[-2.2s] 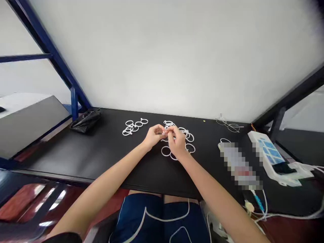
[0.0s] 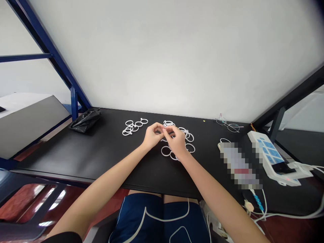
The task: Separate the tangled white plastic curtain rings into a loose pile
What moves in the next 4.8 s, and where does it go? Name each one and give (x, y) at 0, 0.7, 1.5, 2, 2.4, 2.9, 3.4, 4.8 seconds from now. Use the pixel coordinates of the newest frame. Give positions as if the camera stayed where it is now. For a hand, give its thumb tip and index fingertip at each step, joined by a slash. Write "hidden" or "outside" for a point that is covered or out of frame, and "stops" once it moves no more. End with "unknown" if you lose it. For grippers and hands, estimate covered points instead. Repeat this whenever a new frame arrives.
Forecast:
white plastic curtain ring: (163, 130) (165, 129) (163, 133) (162, 133) (161, 135) (161, 136) (161, 135) (143, 126)
left hand: (167, 132)/(164, 129) (169, 133)/(167, 124) (172, 137)/(169, 132) (170, 135)/(168, 133) (165, 136)/(165, 139) (165, 138)/(165, 142) (167, 136)/(166, 140) (144, 121)/(146, 126)
right hand: (165, 130)/(164, 130) (167, 128)/(166, 130) (166, 129)/(166, 133) (165, 130)/(166, 135) (162, 132)/(161, 137) (163, 132)/(162, 139) (164, 131)/(162, 135) (167, 129)/(164, 132)

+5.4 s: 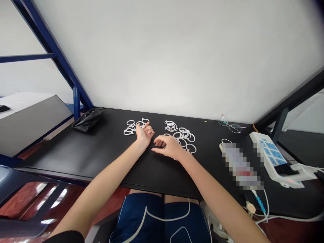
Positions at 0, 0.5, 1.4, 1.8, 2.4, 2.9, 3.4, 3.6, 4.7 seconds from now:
white plastic curtain ring: (142, 127) (140, 135) stops
white plastic curtain ring: hidden hidden (167, 150) (166, 149) (165, 145) (165, 134) (168, 132) (169, 132) (166, 129)
left hand: (140, 124)/(148, 123) (138, 124)/(148, 122) (143, 118)/(153, 122) (143, 117)/(153, 122) (152, 119)/(156, 124) (165, 124)/(163, 129) (168, 127)/(169, 129) (171, 131)/(171, 133) (165, 123)/(167, 128)
right hand: (153, 150)/(154, 145) (154, 153)/(156, 149) (163, 148)/(162, 147) (167, 149)/(163, 148) (165, 143)/(164, 144) (167, 130)/(169, 132) (172, 128)/(173, 130) (172, 128)/(173, 130) (169, 127)/(170, 130)

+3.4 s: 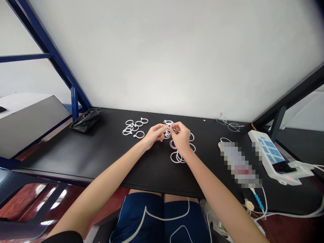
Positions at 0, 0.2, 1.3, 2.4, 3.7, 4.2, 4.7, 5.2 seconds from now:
white plastic curtain ring: (167, 132) (168, 131) (165, 128) (163, 127) (161, 125) (160, 125) (161, 125) (153, 125)
left hand: (167, 126)/(168, 128) (170, 131)/(170, 133) (164, 122)/(167, 127) (160, 120)/(161, 123) (161, 121)/(164, 126) (162, 122)/(164, 126) (163, 123)/(163, 125) (159, 124)/(155, 122)
right hand: (171, 127)/(172, 129) (172, 128)/(172, 129) (169, 126)/(169, 129) (164, 129)/(164, 129) (163, 129)/(166, 135) stops

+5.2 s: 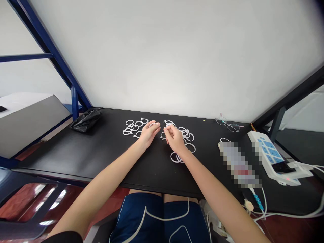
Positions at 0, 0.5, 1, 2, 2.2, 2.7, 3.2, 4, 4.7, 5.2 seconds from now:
white plastic curtain ring: (153, 126) (150, 127) (145, 126) hidden hidden hidden (145, 127) stops
white plastic curtain ring: (165, 136) (165, 136) (165, 136) (165, 136) (165, 136) (164, 135) (163, 135) (162, 135) (163, 130) (163, 129)
left hand: (159, 124)/(155, 122) (149, 122)/(149, 125) (152, 120)/(148, 124) (145, 122)/(151, 122) (145, 122)/(151, 122) (150, 121)/(157, 123) (159, 123)/(162, 125) (161, 125)/(162, 126) (162, 127)/(162, 127) (167, 128)/(168, 130)
right hand: (164, 128)/(166, 134) (164, 130)/(165, 134) (164, 130)/(165, 134) (163, 131)/(164, 136) (162, 135)/(163, 137) (164, 139)/(162, 139) (164, 138)/(162, 140) (162, 139)/(162, 141) (165, 130)/(164, 130) (165, 129)/(164, 128)

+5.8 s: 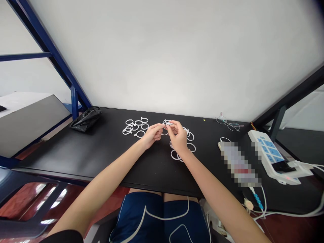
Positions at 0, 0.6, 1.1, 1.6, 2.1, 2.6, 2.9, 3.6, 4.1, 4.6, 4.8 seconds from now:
left hand: (166, 124)/(164, 129) (165, 125)/(165, 129) (165, 127)/(166, 129) (166, 127)/(168, 129) (165, 124)/(166, 131) (163, 124)/(165, 130) (163, 123)/(164, 130) (160, 125)/(160, 134) (160, 127)/(158, 134) (161, 126)/(160, 134) (162, 125)/(161, 133)
right hand: (168, 126)/(168, 123) (167, 126)/(165, 125) (169, 126)/(165, 127) (169, 126)/(166, 125) (166, 126)/(165, 126) (165, 127)/(165, 128) (165, 127)/(164, 128) stops

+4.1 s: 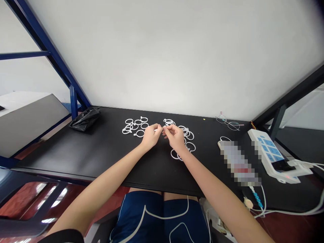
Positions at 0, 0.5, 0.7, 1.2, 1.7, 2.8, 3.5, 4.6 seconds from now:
white plastic curtain ring: (159, 129) (159, 129) (159, 129) (157, 126) (149, 125) stops
left hand: (160, 126)/(158, 134) (161, 126)/(159, 133) (161, 125)/(161, 132) (163, 121)/(162, 132) (147, 123)/(153, 124) (163, 126)/(165, 128) (163, 125)/(165, 128) (166, 127)/(166, 125)
right hand: (162, 127)/(164, 131) (163, 127)/(164, 130) (164, 127)/(164, 130) (166, 124)/(165, 128) (168, 126)/(166, 128) (167, 134)/(165, 129) (168, 131)/(169, 127) (174, 122)/(173, 125)

